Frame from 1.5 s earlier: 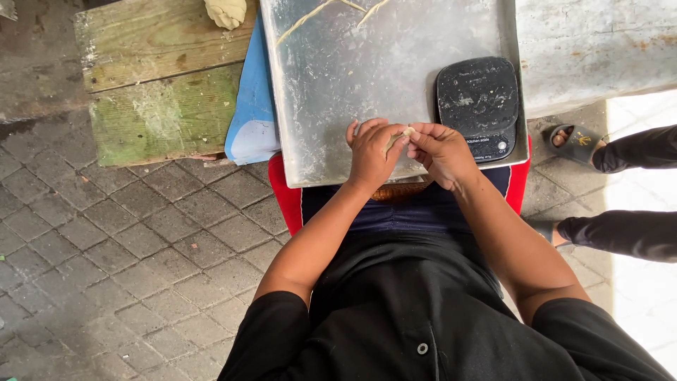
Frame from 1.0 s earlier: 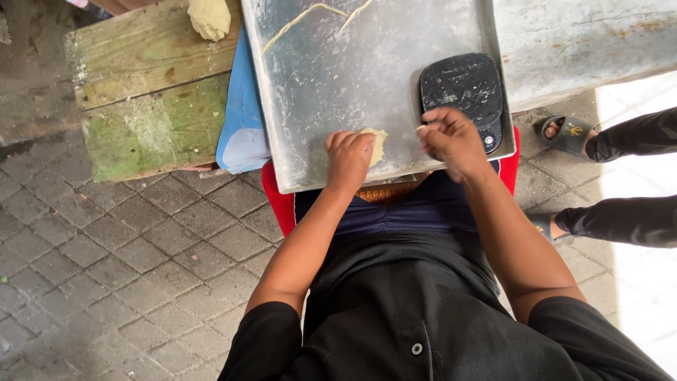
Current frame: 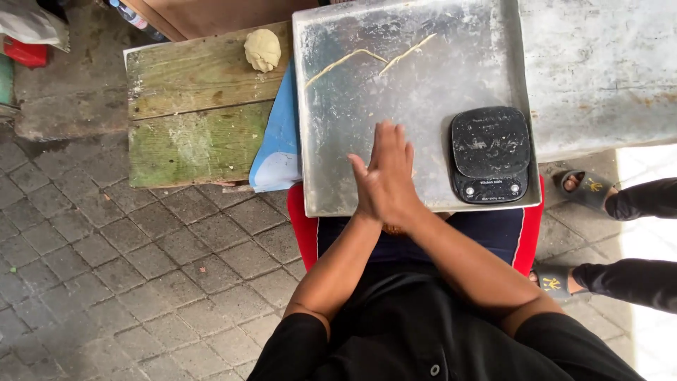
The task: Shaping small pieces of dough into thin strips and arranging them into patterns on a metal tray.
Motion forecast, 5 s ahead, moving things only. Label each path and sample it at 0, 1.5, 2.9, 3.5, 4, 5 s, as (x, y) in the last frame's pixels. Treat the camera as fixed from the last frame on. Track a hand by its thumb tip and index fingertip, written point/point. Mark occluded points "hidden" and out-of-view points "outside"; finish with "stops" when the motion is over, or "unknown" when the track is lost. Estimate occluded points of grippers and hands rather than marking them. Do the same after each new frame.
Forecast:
small dough piece: hidden (389, 153) (440, 41) stops
left hand: (362, 156)/(389, 130) (339, 135)/(396, 102) (438, 39)/(432, 32) (437, 33)/(433, 34) (436, 32)/(433, 33) (431, 37)/(433, 30)
right hand: (378, 167)/(387, 126) (460, 99)/(442, 72) (452, 26)/(453, 28) (451, 23)/(453, 26) (453, 25)/(456, 26) (454, 29)/(459, 30)

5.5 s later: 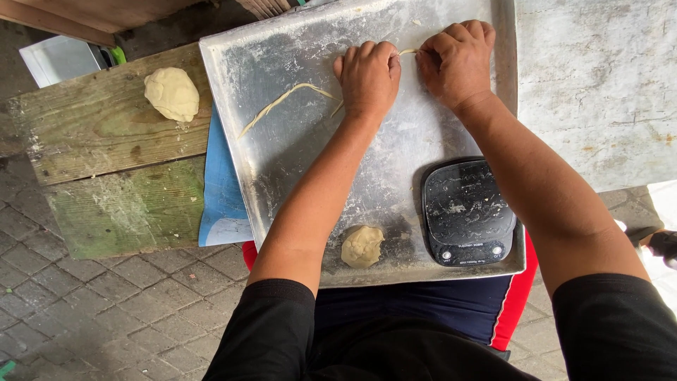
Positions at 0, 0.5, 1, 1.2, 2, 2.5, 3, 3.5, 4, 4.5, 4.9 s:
small dough lump: (362, 246) (362, 246) (362, 246) (362, 246) (362, 246) (356, 254) (361, 249) (366, 244) (365, 247) (360, 271) (345, 322)
small dough piece: hidden hidden hidden hidden hidden hidden hidden (386, 243) (384, 236) (461, 217) (400, 255)
left hand: (394, 61)/(393, 58) (379, 55)/(386, 41) (384, 78)/(375, 66) (380, 73)/(375, 69) (359, 92)/(369, 73) (350, 262)/(345, 231) (368, 265)/(361, 245) (372, 253)/(364, 240) (373, 251)/(364, 235) (369, 276)/(354, 238) (339, 306)/(343, 283)
right hand: (420, 51)/(426, 52) (419, 53)/(425, 50) (420, 56)/(426, 51) (420, 53)/(427, 51) (434, 57)/(435, 49) (377, 229)/(368, 218) (376, 245)/(369, 235) (384, 246)/(385, 237) (386, 239)/(383, 231) (487, 226)/(483, 218) (397, 265)/(400, 260)

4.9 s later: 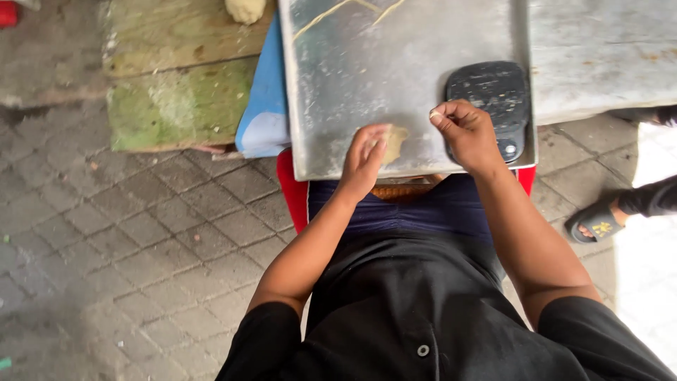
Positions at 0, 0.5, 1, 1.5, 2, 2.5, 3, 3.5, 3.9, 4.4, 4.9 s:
small dough piece: (435, 114) (400, 148) (477, 105) hidden hidden hidden hidden (376, 110) (392, 63) outside outside
left hand: (381, 141)/(385, 126) (399, 150)/(400, 144) (388, 140)/(387, 138) (385, 120)/(400, 101) (330, 122)/(365, 92) (330, 116)/(369, 68) (342, 106)/(401, 64) (319, 101)/(381, 60) (334, 79)/(369, 56) (331, 98)/(346, 92) (339, 105)/(348, 99)
right hand: (433, 118)/(435, 116) (399, 155)/(402, 151) (476, 113)/(476, 109) (403, 147)/(400, 141) (362, 129)/(380, 79) (344, 120)/(409, 72) (362, 97)/(430, 50) (391, 103)/(393, 92) (406, 70)/(407, 67) outside outside

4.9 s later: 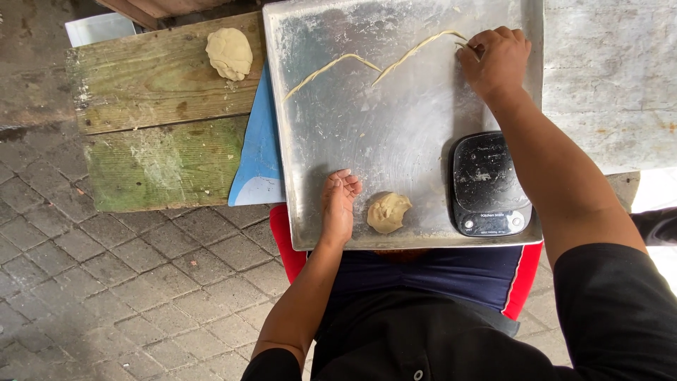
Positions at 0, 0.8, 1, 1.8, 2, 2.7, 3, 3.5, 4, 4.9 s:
small dough piece: (461, 44) (474, 56) (471, 52) (467, 47) (467, 46) (475, 48) stops
small dough piece: hidden hidden hidden hidden hidden hidden hidden hidden (470, 187) (416, 253)
left hand: (338, 182)/(348, 174) (369, 167)/(370, 158) (427, 94)/(431, 81) (449, 38)/(448, 43) (447, 39)/(449, 43) (446, 37)/(465, 13) (395, 137)/(402, 121) (399, 221)/(395, 200) (400, 216)/(395, 197) (416, 253)/(416, 248)
right hand: (464, 49)/(470, 47) (485, 46)/(485, 46) (476, 58)/(480, 54) (476, 46)/(479, 49) (477, 46)/(480, 49) (476, 55)/(485, 41) (432, 172)/(427, 162) (404, 208)/(401, 199) (472, 192)/(468, 188) (421, 264)/(430, 272)

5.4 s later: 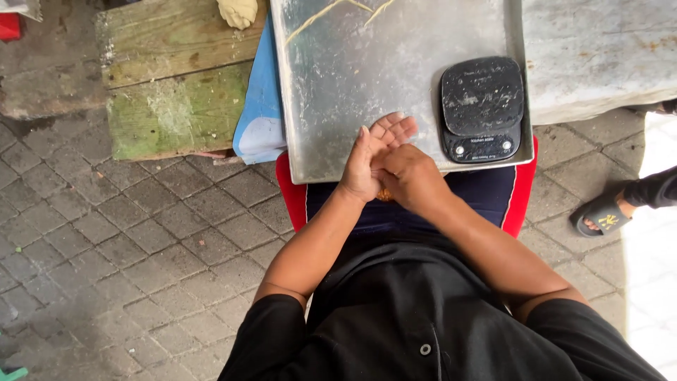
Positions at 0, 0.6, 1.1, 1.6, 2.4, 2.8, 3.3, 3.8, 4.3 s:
left hand: (352, 124)/(393, 113) (331, 139)/(330, 92) (327, 96)/(342, 62) (315, 94)/(376, 55) (388, 26)/(401, 25) outside outside outside outside
right hand: (376, 173)/(374, 167) (340, 102)/(379, 64) (357, 101)/(356, 51) (394, 63)/(410, 13) (457, 23)/(461, 24) (479, 2)/outside outside outside (489, 9)/(496, 2)

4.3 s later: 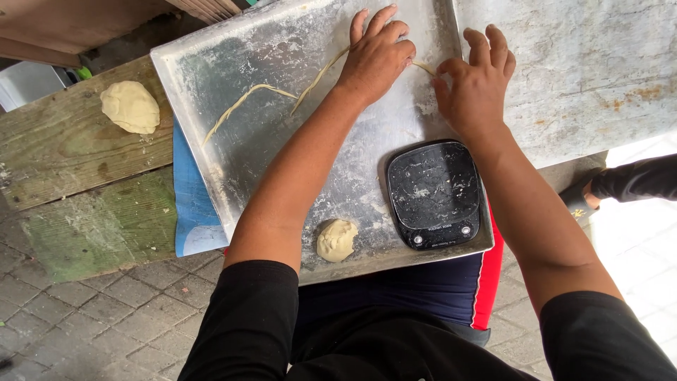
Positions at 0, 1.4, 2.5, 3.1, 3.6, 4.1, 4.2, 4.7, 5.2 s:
small dough lump: (336, 240) (336, 240) (343, 243) (343, 241) (343, 235) (343, 240) (344, 238) (324, 277) (324, 277)
small dough piece: hidden hidden hidden hidden (437, 199) (430, 196) (434, 198) (369, 263) (367, 272)
left hand: (405, 57)/(403, 63) (398, 57)/(402, 63) (351, 260)/(336, 215) (354, 241)/(341, 229) (354, 242)/(340, 216) (354, 245)/(341, 217) (354, 245)/(341, 217) (374, 275)/(366, 260) (352, 272)/(354, 256)
right hand: (434, 79)/(440, 72) (431, 68)/(435, 63) (353, 240)/(344, 222) (349, 227)/(346, 219) (438, 207)/(437, 199) (437, 197)/(434, 197) (440, 196)/(434, 194) (377, 264)/(373, 260) (370, 274)/(371, 272)

